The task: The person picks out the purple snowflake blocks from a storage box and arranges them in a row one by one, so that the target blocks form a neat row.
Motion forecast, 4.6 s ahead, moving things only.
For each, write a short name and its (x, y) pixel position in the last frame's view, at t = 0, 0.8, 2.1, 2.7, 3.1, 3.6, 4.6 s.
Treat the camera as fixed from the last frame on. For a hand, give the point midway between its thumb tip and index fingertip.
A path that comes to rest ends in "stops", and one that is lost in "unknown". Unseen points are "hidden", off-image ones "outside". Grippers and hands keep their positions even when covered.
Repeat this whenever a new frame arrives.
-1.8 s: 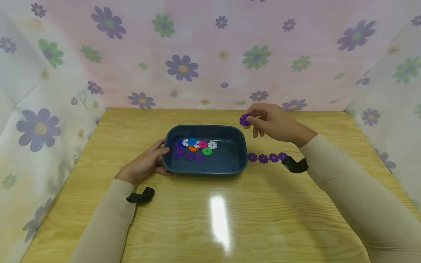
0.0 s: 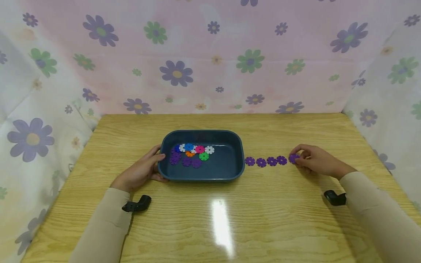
right hand: (297, 158) (296, 159) (214, 133) (186, 150) (179, 156) (176, 158) (180, 156)

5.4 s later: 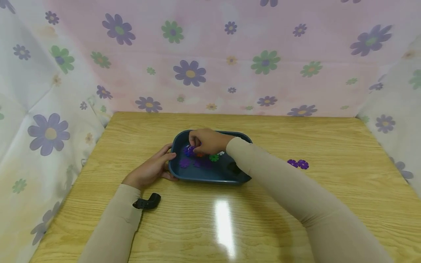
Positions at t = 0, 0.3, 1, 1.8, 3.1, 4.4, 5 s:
purple snowflake block: (189, 151) (203, 135) (261, 132) (308, 139) (316, 161) (314, 164) (314, 164)
right hand: (197, 149) (208, 134) (268, 132) (315, 138) (320, 158) (318, 159) (278, 141)

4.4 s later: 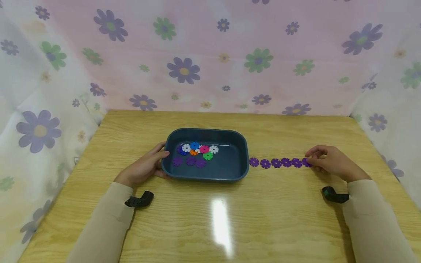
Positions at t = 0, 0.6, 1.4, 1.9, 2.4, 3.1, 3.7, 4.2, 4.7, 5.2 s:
purple snowflake block: (180, 150) (180, 150) (180, 150) (180, 150) (180, 151) (181, 152) (184, 155) (186, 154) (186, 151) (195, 140)
dark blue snowflake block: (182, 152) (182, 152) (182, 152) hidden hidden hidden hidden (190, 151) (193, 156) (195, 160)
right hand: (311, 158) (270, 139) (189, 143) (180, 151) (181, 153) (185, 154) (188, 157) (189, 158) (190, 152) (198, 142)

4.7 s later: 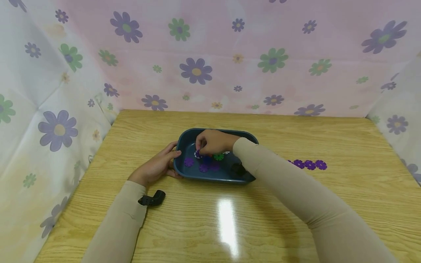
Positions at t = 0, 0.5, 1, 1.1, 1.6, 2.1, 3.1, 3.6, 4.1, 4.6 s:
purple snowflake block: (198, 152) (208, 141) (248, 134) (258, 136) (304, 145) (331, 146) (335, 163) stops
right hand: (202, 153) (211, 143) (253, 134) (262, 135) (309, 145) (337, 146) (340, 161) stops

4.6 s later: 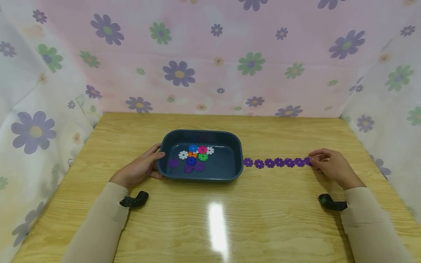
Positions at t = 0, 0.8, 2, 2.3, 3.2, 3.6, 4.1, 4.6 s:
purple snowflake block: (174, 163) (174, 163) (174, 163) (174, 163) (174, 164) (182, 154) (210, 138) (251, 144)
right hand: (314, 158) (269, 136) (175, 163) (175, 164) (178, 163) (184, 154) (216, 139) (259, 143)

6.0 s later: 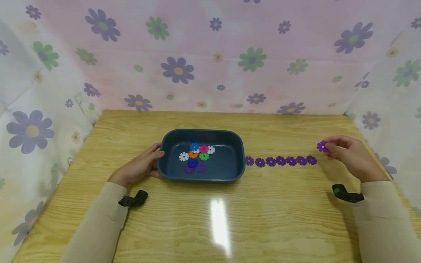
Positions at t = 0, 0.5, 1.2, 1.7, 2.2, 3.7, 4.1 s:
purple snowflake block: (322, 147) (326, 159) (322, 158) stops
right hand: (329, 145) (331, 155) (327, 156) (326, 156) (319, 141) (199, 163) (201, 167)

